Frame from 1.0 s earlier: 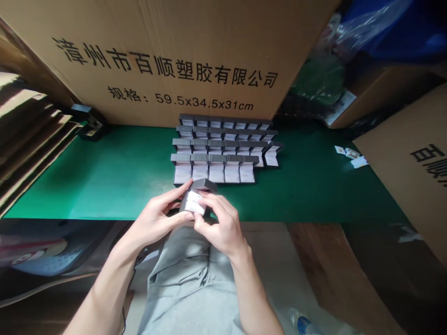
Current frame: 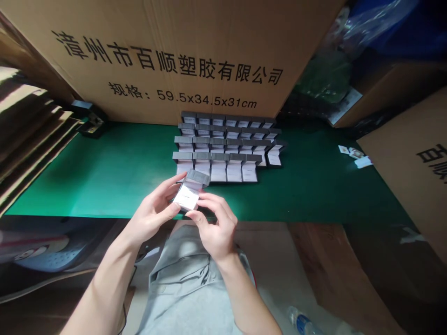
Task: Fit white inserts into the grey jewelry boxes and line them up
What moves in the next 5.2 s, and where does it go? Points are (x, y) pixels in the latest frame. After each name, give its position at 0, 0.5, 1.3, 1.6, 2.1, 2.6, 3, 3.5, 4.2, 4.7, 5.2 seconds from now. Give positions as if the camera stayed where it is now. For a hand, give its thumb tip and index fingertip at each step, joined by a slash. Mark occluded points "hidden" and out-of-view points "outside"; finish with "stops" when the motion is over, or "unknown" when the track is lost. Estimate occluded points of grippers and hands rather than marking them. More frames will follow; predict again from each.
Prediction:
grey jewelry box: (191, 191) (190, 191) (192, 194) (191, 195) (193, 197) (193, 198) (192, 198) (190, 201) (189, 201) (186, 199) (190, 199)
white cushion insert: (186, 197) (185, 197) (187, 200) (188, 203) (190, 206) (190, 206) (189, 206) (188, 211) (188, 211) (186, 209) (190, 207)
left hand: (181, 203)/(186, 174) (180, 201)/(184, 174) (192, 208)/(187, 174) (194, 207)/(187, 173) (193, 209)/(188, 180) (194, 210)/(189, 182) (193, 215)/(189, 179) (189, 209)/(191, 180) (187, 202)/(190, 179) (185, 201)/(186, 180) (190, 205)/(192, 182)
right hand: (192, 210)/(194, 205) (199, 204)/(195, 203) (201, 206)/(193, 201) (205, 205)/(196, 205) (198, 202)/(201, 199) (201, 203)/(202, 199) (200, 202)/(201, 191) (200, 201)/(199, 195) (200, 201)/(198, 196) (198, 202)/(195, 192) (198, 203)/(197, 190)

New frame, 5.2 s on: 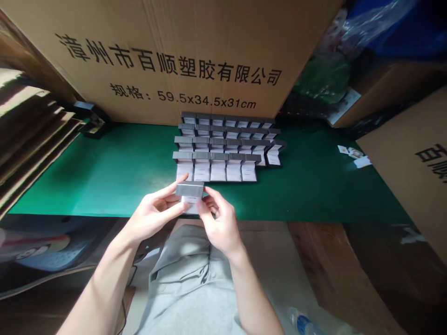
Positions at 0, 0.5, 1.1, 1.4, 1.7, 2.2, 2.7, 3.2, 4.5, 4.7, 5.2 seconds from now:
grey jewelry box: (190, 198) (191, 196) (276, 194) (279, 192) (276, 187) (276, 182) (275, 180) (275, 181) (286, 192) (285, 188) (285, 188)
white cushion insert: (190, 207) (191, 204) (276, 200) (275, 195) (272, 191) (273, 188) (274, 186) (276, 187) (284, 190) (282, 186) (281, 187)
left hand: (190, 204)/(192, 182) (188, 204)/(192, 186) (183, 196)/(190, 189) stops
right hand: (198, 202)/(196, 189) (198, 202)/(198, 186) (288, 199)/(284, 196) (288, 195)/(287, 192) (269, 203)/(269, 198) (276, 195)/(275, 186) (264, 189)/(274, 177) (270, 189)/(275, 175) (281, 197)/(279, 184) (277, 192)/(278, 184) (273, 193)/(278, 190)

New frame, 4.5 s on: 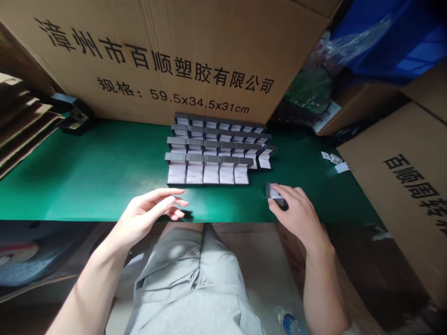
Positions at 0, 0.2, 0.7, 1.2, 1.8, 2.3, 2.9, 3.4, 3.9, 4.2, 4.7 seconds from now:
grey jewelry box: (277, 195) (276, 191) (275, 191) (271, 191) (271, 190) (269, 188) (265, 184) (258, 175) (257, 172) stops
white cushion insert: (275, 194) (272, 189) (271, 190) (271, 192) (269, 192) (268, 191) (263, 188) (256, 179) stops
left hand: (176, 199)/(182, 193) (176, 199)/(182, 194) (175, 199)/(182, 194) (175, 199)/(182, 194) (174, 198)/(180, 194) (174, 199)/(181, 195) (174, 199)/(180, 195) (174, 199)/(180, 194) (174, 199)/(180, 194) (159, 191)/(164, 187) (85, 140)/(68, 121)
right hand: (272, 199)/(270, 187) (268, 195)/(269, 187) (264, 196)/(268, 193) (264, 200)/(269, 182) (264, 211)/(265, 191) (266, 207)/(261, 192) (264, 197)/(259, 193) (257, 190)/(250, 183) (251, 194)/(248, 179) (263, 188)/(262, 178) (274, 185)/(271, 180)

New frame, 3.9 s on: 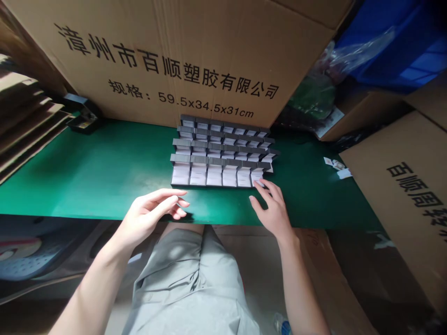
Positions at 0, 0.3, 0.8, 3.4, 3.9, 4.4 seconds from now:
grey jewelry box: (82, 114) (82, 114) (79, 112) hidden (152, 178) (157, 185)
white lid insert: (344, 173) (344, 173) (344, 173) (298, 183) (289, 192) (289, 193)
white insert with glue spot: (328, 161) (328, 161) (328, 161) (288, 174) (279, 181) (278, 183)
brown-stained white inserts: (338, 165) (338, 165) (338, 165) (297, 171) (290, 176) (289, 179)
left hand: (178, 200)/(184, 195) (163, 191)/(168, 188) (93, 139)/(77, 120) unknown
right hand: (253, 197)/(250, 182) (265, 191)/(264, 181) (276, 188)/(273, 184) (288, 182)/(288, 176) (284, 189)/(298, 173) (297, 187)/(307, 181)

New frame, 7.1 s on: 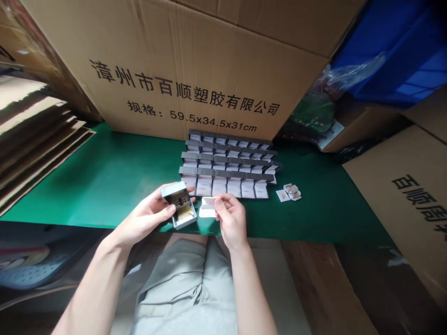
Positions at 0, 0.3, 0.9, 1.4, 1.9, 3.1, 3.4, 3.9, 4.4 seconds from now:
white lid insert: (208, 207) (208, 207) (190, 205) (184, 204) (182, 200) (176, 204) stops
left hand: (176, 206)/(184, 187) (176, 205)/(186, 187) (174, 208)/(185, 190) (169, 193)/(181, 185) (182, 208)/(184, 182) (184, 203)/(183, 183) stops
right hand: (216, 198)/(214, 201) (218, 198)/(216, 203) (200, 198)/(197, 205) (192, 201)/(193, 205) (190, 204)/(188, 203) (185, 207)/(181, 207) (187, 206)/(181, 204) (187, 207)/(181, 205) (188, 206)/(183, 207)

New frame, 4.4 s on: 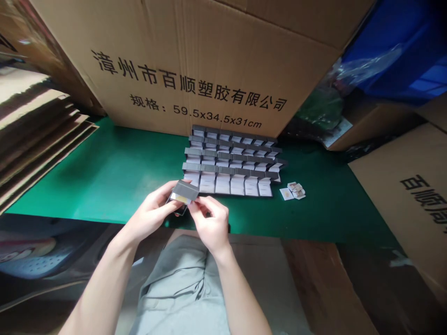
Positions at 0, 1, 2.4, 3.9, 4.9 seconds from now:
left hand: (187, 199)/(191, 185) (188, 201)/(193, 183) (188, 197)/(192, 189) (191, 201)/(189, 193) (189, 203)/(185, 195)

